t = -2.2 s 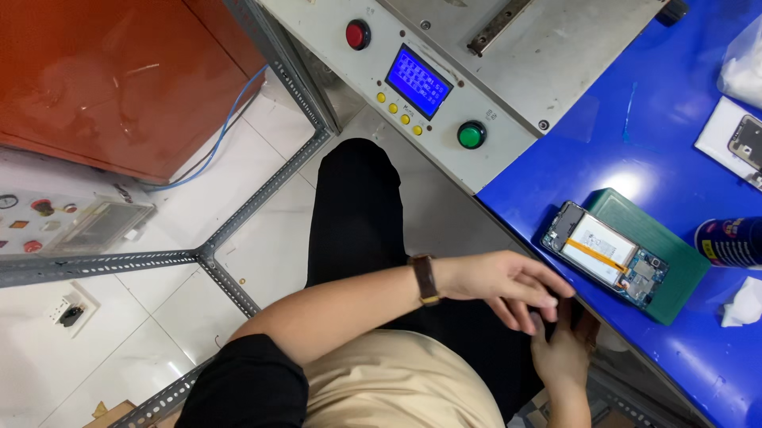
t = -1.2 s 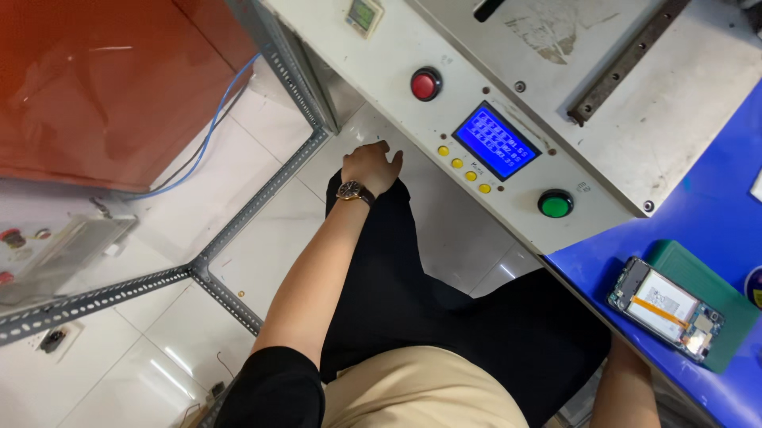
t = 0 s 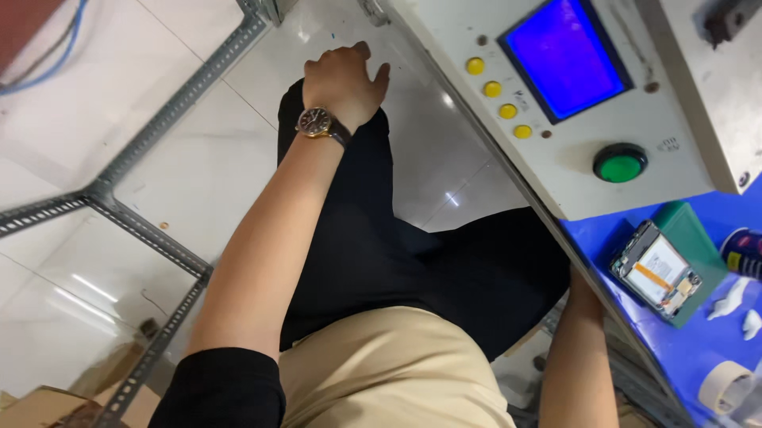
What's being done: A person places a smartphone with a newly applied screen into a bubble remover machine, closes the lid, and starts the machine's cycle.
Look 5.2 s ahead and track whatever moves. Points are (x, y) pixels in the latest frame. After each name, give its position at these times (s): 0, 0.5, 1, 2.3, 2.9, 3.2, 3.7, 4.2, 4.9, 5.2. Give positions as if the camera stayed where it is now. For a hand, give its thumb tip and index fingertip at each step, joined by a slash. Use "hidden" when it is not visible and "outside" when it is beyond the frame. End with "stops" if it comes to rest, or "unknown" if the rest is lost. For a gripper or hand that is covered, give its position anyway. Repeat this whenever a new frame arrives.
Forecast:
phone screen panel with copper back and flex cable: hidden hidden outside outside (490, 247) (494, 284) (510, 263) (606, 331) (632, 342) (685, 360)
opened phone body with exposed battery: (655, 269) (655, 269) (655, 269) (655, 269) (655, 269) (655, 269) (655, 269) (655, 269) (643, 263) (717, 292)
left hand: (390, 72)/(367, 69) (415, 72)/(397, 70) (390, 74)/(373, 68) (376, 77)/(365, 85) (519, 254)/(491, 315) (605, 271)/(556, 384) (710, 391)/(642, 395) outside (590, 282)/(649, 240) (658, 314)/(704, 262)
right hand: (616, 223)/(611, 195) (607, 206)/(627, 189) (498, 251)/(518, 229) outside outside outside/(718, 389) outside outside/(712, 375) outside/(705, 380) outside

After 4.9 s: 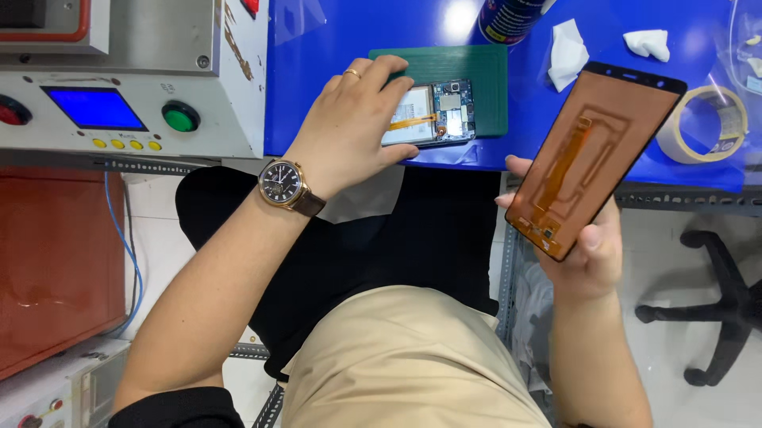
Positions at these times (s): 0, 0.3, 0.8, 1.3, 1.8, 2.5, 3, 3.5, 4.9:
phone screen panel with copper back and flex cable: (593, 160) (634, 135) (526, 126) (519, 132) (531, 107) (432, 103) (463, 108) (423, 122) (476, 131)
opened phone body with exposed battery: (417, 115) (422, 96) (357, 93) (362, 97) (416, 122) (373, 137) (398, 147) (368, 164) (391, 187)
left hand: (414, 161)/(407, 95) (420, 149)/(408, 82) (323, 141)/(410, 54) (359, 163)/(400, 74) (451, 194)/(431, 76) (413, 180)/(396, 121) (440, 194)/(418, 121) (384, 184)/(407, 90) (418, 251)/(417, 81)
right hand: (592, 237)/(572, 152) (582, 231)/(594, 147) (474, 263)/(553, 143) (465, 261)/(542, 134) (492, 224)/(557, 62) (502, 224)/(505, 72) (475, 218)/(454, 76) (497, 153)/(440, 82) (466, 231)/(453, 208)

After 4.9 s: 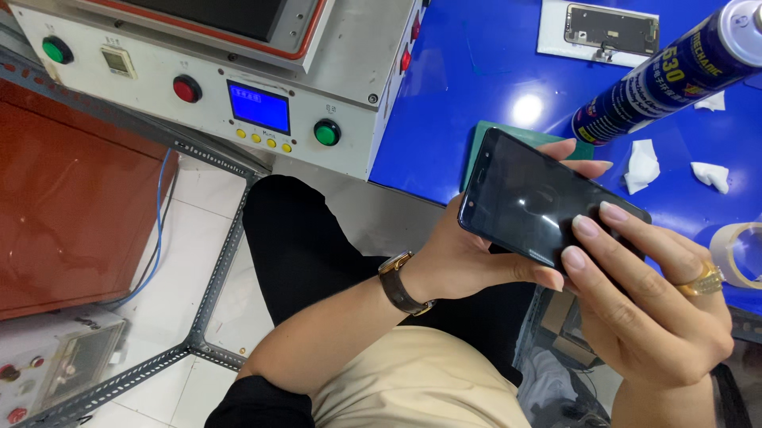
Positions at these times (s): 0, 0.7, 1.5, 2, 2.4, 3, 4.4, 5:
phone screen panel with copper back and flex cable: (550, 204) (532, 236) (474, 236) (470, 212) (452, 203) hidden hidden hidden
opened phone body with exposed battery: (538, 228) (521, 251) (472, 242) (466, 218) (449, 209) (277, 274) (172, 376) (165, 395)
left hand: (554, 287)/(572, 152) (524, 263)/(565, 194) (466, 251)/(477, 182) (473, 240)/(464, 178) (430, 240)/(429, 231) (223, 314)/(286, 224) (136, 417)/(209, 329) outside/(192, 354)
right hand: (574, 284)/(565, 262) (542, 277)/(523, 280) (531, 273)/(522, 264) (526, 247)/(500, 243) (495, 246)/(477, 244) (354, 289)/(329, 292) (149, 328)/(152, 320) (163, 372)/(136, 347)

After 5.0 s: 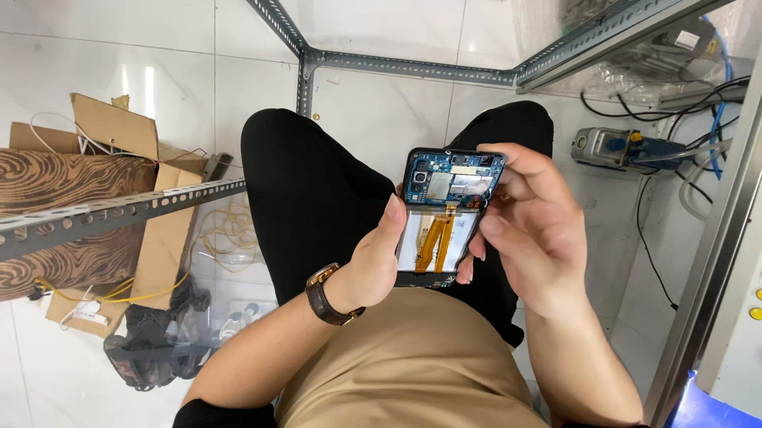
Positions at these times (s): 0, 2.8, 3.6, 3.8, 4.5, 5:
opened phone body with exposed battery: (444, 218) hidden hidden hidden outside outside

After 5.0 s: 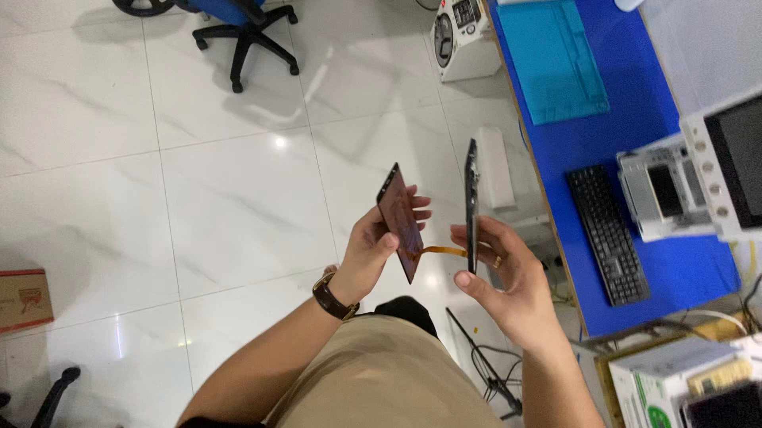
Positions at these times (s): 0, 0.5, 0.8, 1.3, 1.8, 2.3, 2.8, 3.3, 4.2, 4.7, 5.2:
phone screen panel with copper back and flex cable: (400, 222) outside outside outside outside outside outside outside (422, 44) (449, 49) (453, 48)
opened phone body with exposed battery: (472, 207) (556, 31) (551, 50) (545, 64) hidden hidden hidden hidden hidden hidden hidden
round metal bubble remover lid with black handle: hidden hidden hidden hidden hidden (443, 36) (443, 36) (444, 51) (419, 36) stops
left hand: (396, 240)/(415, 195) outside outside outside outside outside outside outside (413, 37)/(417, 65) (369, 45)/(369, 50) (405, 23)/(408, 25)
right hand: (456, 284)/(474, 229) (529, 63)/(557, 54) (534, 68)/(560, 66) (532, 73)/(562, 68) (404, 32)/(405, 29) (424, 66)/(438, 66) (435, 67)/(439, 64) (431, 72)/(439, 76) (425, 67)/(426, 69) (447, 60)/(455, 69) (460, 59)/(455, 66)

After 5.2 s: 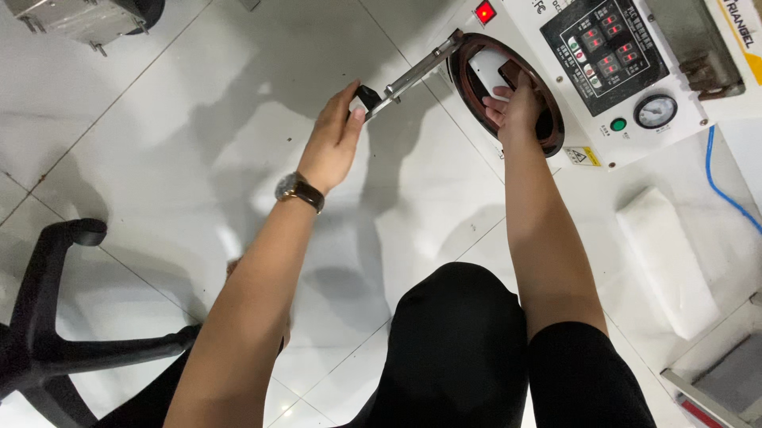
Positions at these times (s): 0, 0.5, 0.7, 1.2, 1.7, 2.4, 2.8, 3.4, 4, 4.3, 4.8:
round metal bubble remover lid with black handle: (407, 80) (441, 106) (472, 108) (500, 82) (503, 74) (509, 89) (509, 79) (504, 86) stops
left hand: (355, 113)/(357, 90) (423, 161)/(417, 151) (476, 166)/(466, 160) (520, 142)/(509, 104) (314, 257)/(329, 249) (288, 234)/(305, 224) (286, 251)/(310, 239) (281, 232)/(297, 227) (274, 223)/(269, 217) (280, 235)/(278, 228) (281, 229)/(280, 221)
right hand: (528, 76)/(509, 86) (479, 168)/(472, 165) (457, 216)/(451, 211) (485, 165)/(494, 160) (505, 149)/(505, 151) (522, 151)/(523, 166) (515, 148)/(510, 153) (501, 146)/(499, 162) (554, 108)/(581, 56) (539, 101)/(571, 57) (544, 115)/(558, 71)

